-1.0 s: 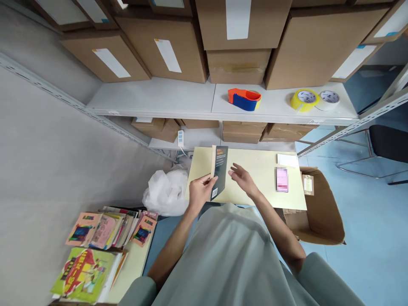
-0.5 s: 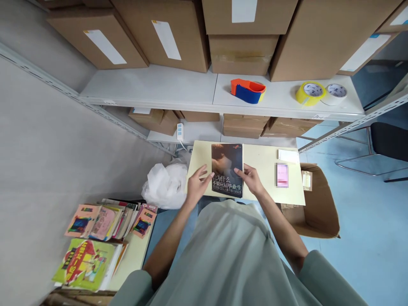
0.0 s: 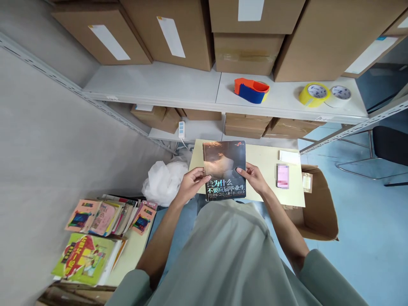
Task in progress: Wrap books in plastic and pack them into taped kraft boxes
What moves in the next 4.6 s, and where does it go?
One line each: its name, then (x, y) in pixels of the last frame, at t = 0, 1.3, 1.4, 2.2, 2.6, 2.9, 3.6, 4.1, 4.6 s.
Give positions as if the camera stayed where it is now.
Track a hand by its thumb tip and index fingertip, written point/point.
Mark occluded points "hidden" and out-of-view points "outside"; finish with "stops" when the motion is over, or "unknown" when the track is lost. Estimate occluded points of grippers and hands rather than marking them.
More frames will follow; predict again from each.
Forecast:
dark-covered paperback book: (225, 170) (220, 171) (218, 167) (219, 167) (214, 175) (212, 171) (208, 157) (211, 155) (211, 155)
translucent white wrapping sheet: hidden hidden hidden hidden hidden hidden hidden (162, 176) (132, 167)
left hand: (211, 176)/(208, 173) (206, 175)/(204, 170) (206, 173)/(202, 174) (190, 161)/(203, 172) (204, 179)/(198, 170) (200, 176)/(200, 167) (160, 175)/(147, 170) (156, 175)/(156, 171) (125, 168)/(128, 168)
right hand: (238, 170)/(236, 171) (237, 170)/(235, 165) (235, 170)/(236, 168) (247, 159)/(234, 171) (226, 177)/(225, 171) (221, 173)/(220, 171) (201, 170)/(202, 170) (167, 169)/(167, 168) (135, 169)/(139, 149)

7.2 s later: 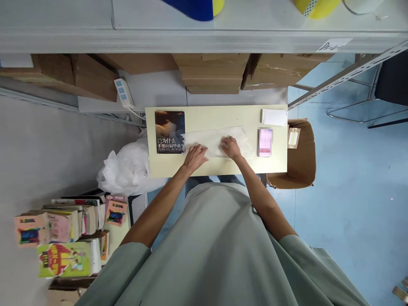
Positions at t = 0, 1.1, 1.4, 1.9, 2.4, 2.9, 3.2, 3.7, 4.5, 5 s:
dark-covered paperback book: (170, 132) (170, 132) (170, 132) (170, 132) (170, 132) (170, 132) (171, 133) (153, 133) (227, 140) (225, 142)
translucent white wrapping sheet: (214, 143) (212, 152) (211, 145) (213, 138) (214, 138) (205, 140) stops
left hand: (206, 157)/(207, 151) (188, 146)/(185, 146) (182, 137)/(184, 136) (212, 146)/(211, 131) (212, 149)/(202, 130) (175, 143)/(160, 135) (165, 141)/(159, 141) (146, 138)/(143, 142) (215, 147)/(212, 150) (214, 149)/(212, 149)
right hand: (223, 146)/(221, 142) (245, 146)/(247, 148) (244, 136)/(245, 136) (211, 145)/(216, 130) (227, 144)/(237, 130) (201, 152)/(204, 137) (178, 151)/(182, 137) (175, 152)/(183, 138) (236, 143)/(239, 146) (234, 145)/(236, 147)

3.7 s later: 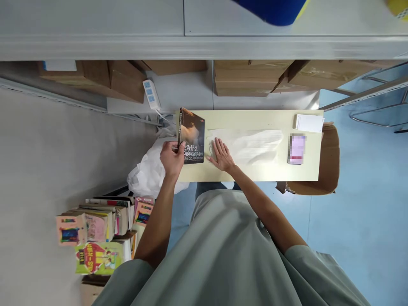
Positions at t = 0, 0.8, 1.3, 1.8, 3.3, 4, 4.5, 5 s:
dark-covered paperback book: (191, 138) (258, 145) (253, 146) (254, 145) (254, 146) (254, 146) (234, 145) (200, 140)
translucent white wrapping sheet: (245, 148) (245, 148) (245, 148) (240, 147) (264, 145) (259, 146) (234, 145) (197, 139)
left hand: (183, 143)/(179, 146) (245, 152)/(242, 155) (242, 153)/(240, 154) (223, 151)/(216, 148) (254, 153)/(251, 142) (245, 152)/(241, 147) (223, 151)/(219, 145) (188, 147)/(185, 141)
right hand: (207, 156)/(212, 141) (270, 149)/(269, 151) (265, 150)/(264, 152) (266, 150)/(266, 151) (271, 148)/(268, 151) (273, 150)/(270, 143) (249, 149)/(248, 142) (215, 142)/(213, 129)

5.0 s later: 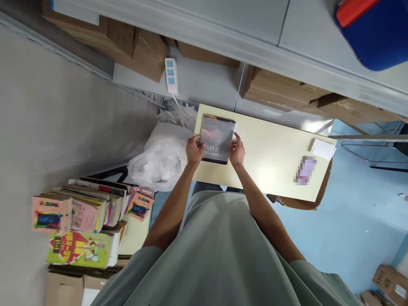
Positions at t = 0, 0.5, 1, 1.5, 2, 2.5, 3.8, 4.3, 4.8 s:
kraft box with white labels: (75, 292) (75, 292) (75, 292) (75, 292) (75, 292) outside outside (194, 290) (291, 200)
left hand: (203, 144)/(201, 137) (199, 144)/(201, 136) (194, 182)/(192, 172) (167, 238)/(162, 230) (132, 291)/(122, 284) (141, 297)/(123, 292) outside outside/(121, 286) (237, 217)/(221, 184)
right hand: (232, 146)/(233, 133) (228, 143)/(226, 133) (227, 142)/(226, 132) (203, 177)/(203, 161) (133, 281)/(134, 260) outside outside/(128, 305) (276, 273)/(275, 245) (348, 208)/(340, 194)

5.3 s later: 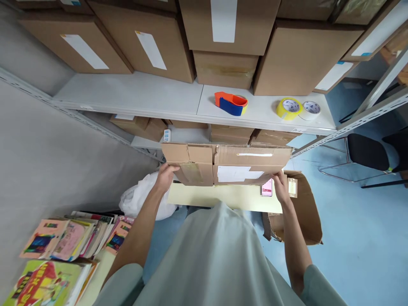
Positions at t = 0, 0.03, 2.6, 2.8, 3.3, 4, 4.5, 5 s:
kraft box with white labels: (224, 165) (224, 165) (228, 167) (227, 166) (228, 167) (226, 172) (227, 171) (229, 174)
left hand: (179, 166)/(178, 163) (178, 166)/(177, 163) (198, 163)/(199, 159) (189, 173)/(192, 163) (204, 169)/(199, 159) (208, 159)/(206, 147) (205, 167)/(206, 164) (207, 169)/(208, 168)

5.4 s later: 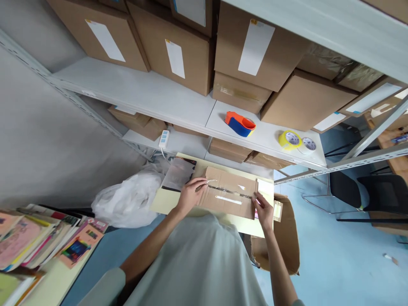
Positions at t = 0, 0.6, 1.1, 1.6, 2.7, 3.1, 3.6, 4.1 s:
kraft box with white labels: (228, 194) (225, 195) (226, 198) (226, 198) (205, 190) (204, 187) (214, 191) (219, 194)
orange and blue tape dispenser: (240, 124) (240, 124) (240, 124) (239, 122) (211, 177) (204, 193) (209, 190) (201, 186)
left hand: (207, 184)/(209, 183) (203, 189)/(208, 188) (212, 172)/(214, 171) (221, 151)/(226, 149) (179, 175)/(185, 174) (183, 182)/(191, 185) (190, 189)/(194, 191) (203, 190)/(202, 190)
right hand: (253, 198)/(253, 193) (248, 200)/(248, 196) (250, 173)/(251, 168) (235, 128)/(242, 123) (214, 188)/(212, 175) (202, 201)/(215, 189) (205, 190)/(226, 196) (196, 185)/(216, 188)

